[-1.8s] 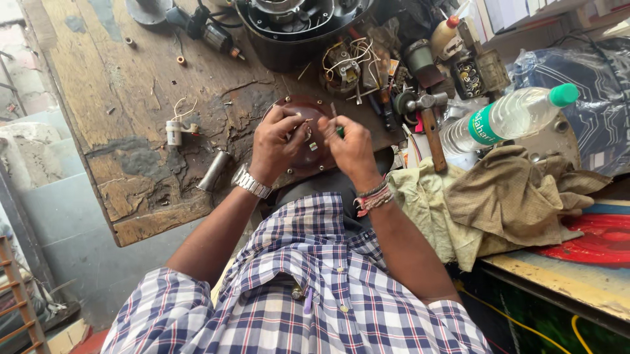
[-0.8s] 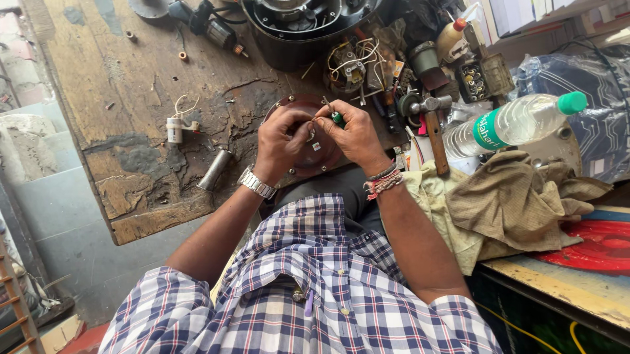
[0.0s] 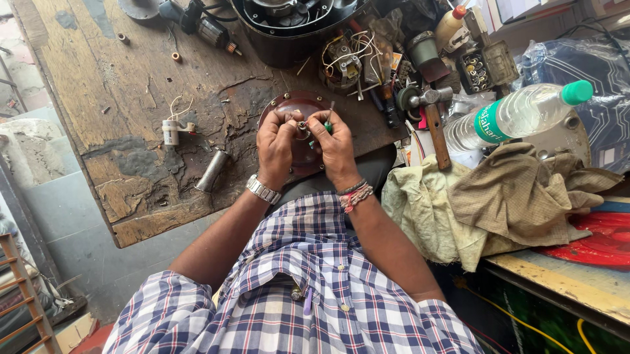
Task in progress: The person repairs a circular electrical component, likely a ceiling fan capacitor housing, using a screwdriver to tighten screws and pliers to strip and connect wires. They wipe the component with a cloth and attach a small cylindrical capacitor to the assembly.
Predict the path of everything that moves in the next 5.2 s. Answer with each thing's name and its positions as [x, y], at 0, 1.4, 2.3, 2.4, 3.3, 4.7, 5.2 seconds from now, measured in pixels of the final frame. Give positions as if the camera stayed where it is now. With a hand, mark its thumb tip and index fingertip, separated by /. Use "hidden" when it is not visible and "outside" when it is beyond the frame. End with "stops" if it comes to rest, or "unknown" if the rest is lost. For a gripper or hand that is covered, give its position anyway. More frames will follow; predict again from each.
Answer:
green-handled screwdriver: [328, 123] [348, 109] [352, 144] [362, 136] [346, 129] [326, 128] [326, 125]
round maroon fan motor housing: [298, 134] [299, 123] [310, 122] [314, 124] [313, 122] [308, 124] [308, 123]
left hand: [294, 120]/[299, 117] [273, 97]/[276, 91] [311, 112]/[308, 91] [311, 112]/[303, 93] [314, 115]/[304, 103] stops
right hand: [311, 120]/[310, 120] [341, 110]/[343, 106] [335, 142]/[342, 135] [344, 133]/[349, 125] [340, 133]/[340, 120] [322, 134]/[318, 119] [327, 124]/[320, 114]

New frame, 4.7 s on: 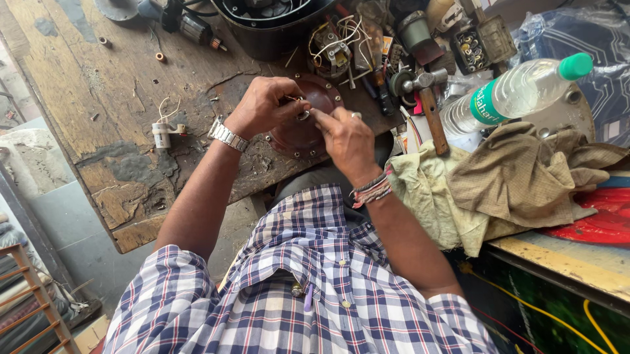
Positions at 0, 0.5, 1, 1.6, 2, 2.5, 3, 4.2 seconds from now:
green-handled screwdriver: [323, 120] [323, 117] hidden hidden hidden [314, 121] hidden [383, 235]
pale yellow-green cloth: [430, 198] [430, 198] [430, 198] [430, 198] [430, 198] [430, 198] [430, 198] [416, 213]
left hand: [309, 106]/[296, 100] [307, 105]/[299, 97] [304, 104]/[298, 101] [301, 114]/[297, 105] [296, 119]/[298, 104] [295, 136]/[294, 113] [295, 148]/[298, 135] [352, 171]/[374, 175]
right hand: [319, 126]/[313, 111] [323, 115]/[316, 106] [322, 111]/[312, 109] [324, 105]/[314, 102] [317, 114]/[312, 108] [313, 128]/[310, 116] [315, 140]/[313, 136] [371, 239]/[372, 229]

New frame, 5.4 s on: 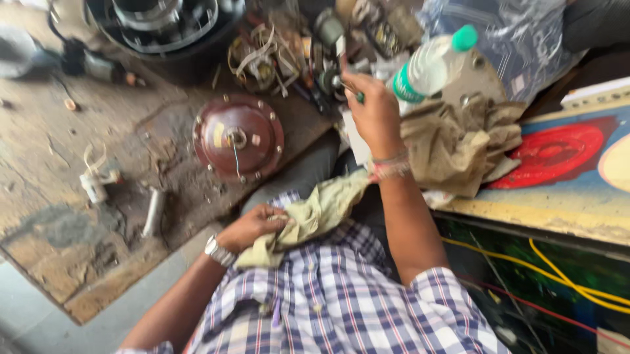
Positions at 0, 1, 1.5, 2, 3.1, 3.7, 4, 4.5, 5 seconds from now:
green-handled screwdriver: [355, 94] [353, 142] [352, 166] hidden [268, 197] [295, 210] [294, 215] [301, 214] [291, 224]
pale yellow-green cloth: [307, 216] [284, 185] [296, 179] [270, 184] [216, 175] [146, 172] [214, 167] [195, 204] [216, 174]
left hand: [286, 224]/[292, 227] [264, 174]/[273, 165] [342, 248]/[321, 172] [278, 181]/[269, 157] [207, 184]/[200, 164] [162, 171]/[128, 150] [234, 153]/[216, 143] [207, 193]/[189, 180] [234, 165]/[212, 142]
right hand: [349, 89]/[348, 73] [315, 203]/[320, 168] [323, 177]/[333, 155] [287, 204]/[275, 168] [259, 218]/[252, 189] [289, 221]/[283, 213] [289, 222]/[285, 212] [292, 221]/[287, 212] [286, 232]/[281, 222]

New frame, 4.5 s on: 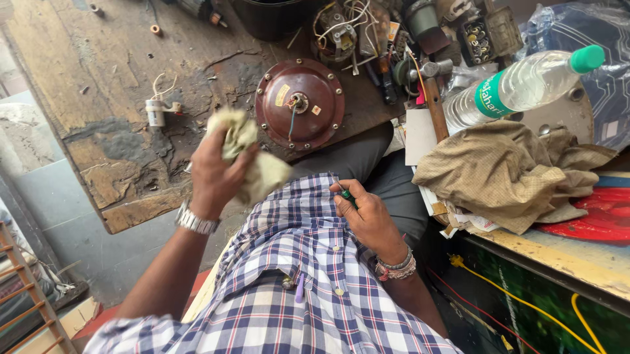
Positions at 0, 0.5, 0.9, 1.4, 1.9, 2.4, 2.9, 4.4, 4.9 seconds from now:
green-handled screwdriver: [345, 194] [334, 202] [331, 202] [336, 196] [374, 211] [410, 225] [355, 138] [314, 103] [315, 98]
pale yellow-green cloth: [248, 155] [273, 131] [283, 112] [286, 123] [351, 156] [382, 211] [394, 197] stops
left hand: [260, 148]/[245, 131] [290, 127]/[277, 99] [304, 113]/[288, 81] [290, 102]/[286, 92] [344, 192]/[364, 153] [282, 144]/[283, 133] [298, 92]/[302, 81] [296, 87]/[288, 79] [296, 89]/[289, 81]
right hand: [335, 199]/[332, 189] [327, 208]/[324, 196] [322, 208]/[319, 195] [330, 201]/[328, 188] [343, 185]/[380, 145] [394, 232]/[405, 185] [351, 143]/[349, 128] [307, 102]/[308, 93] [311, 100]/[308, 90]

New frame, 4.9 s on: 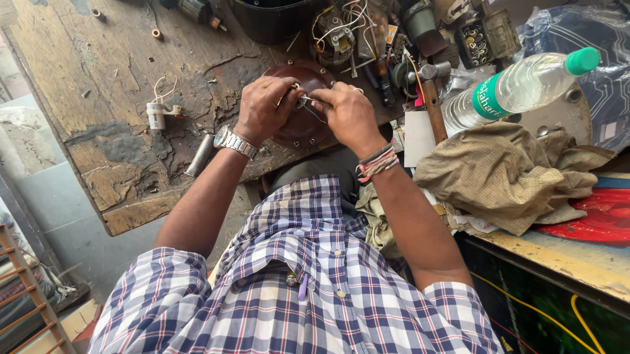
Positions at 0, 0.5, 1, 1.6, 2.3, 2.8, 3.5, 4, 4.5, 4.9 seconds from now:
green-handled screwdriver: [319, 101] [315, 119] [315, 112] [307, 120] [313, 109] [322, 98] [338, 92] [332, 109] [319, 112] [315, 99]
round maroon fan motor housing: [300, 104] [299, 104] [300, 104] [299, 107] [310, 97] [311, 92] [307, 96] [303, 106] [295, 108] [295, 106]
right hand: [314, 103]/[311, 93] [313, 123]/[314, 110] [312, 120]/[312, 104] [305, 122]/[304, 109] [313, 117]/[313, 102] [317, 103]/[317, 91] [338, 101]/[340, 84] [324, 115]/[322, 103] [315, 114]/[313, 103] [323, 103]/[309, 94]

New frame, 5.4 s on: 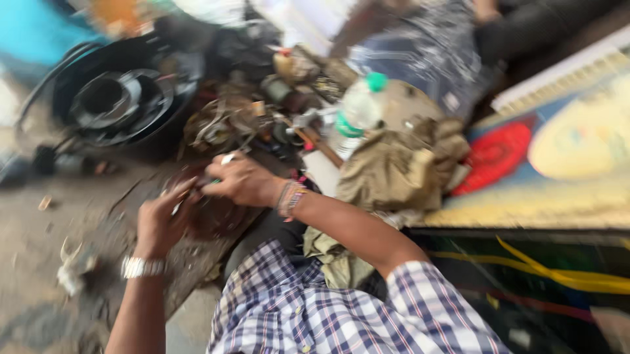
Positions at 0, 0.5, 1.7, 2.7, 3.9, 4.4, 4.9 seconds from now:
green-handled screwdriver: [214, 182] [222, 201] [224, 210] [226, 208] hidden [227, 213] [220, 217]
left hand: [197, 199]/[195, 180] [199, 212]/[191, 195] [206, 228]/[205, 221] [205, 207]/[198, 205] [205, 214]/[194, 205] [200, 219]/[196, 215] [202, 219]/[197, 216]
right hand: [221, 191]/[210, 191] [223, 209]/[214, 204] [228, 223]/[222, 219] [229, 214]/[227, 206] [226, 219]/[223, 211] [225, 216]/[221, 209] [216, 220]/[213, 211]

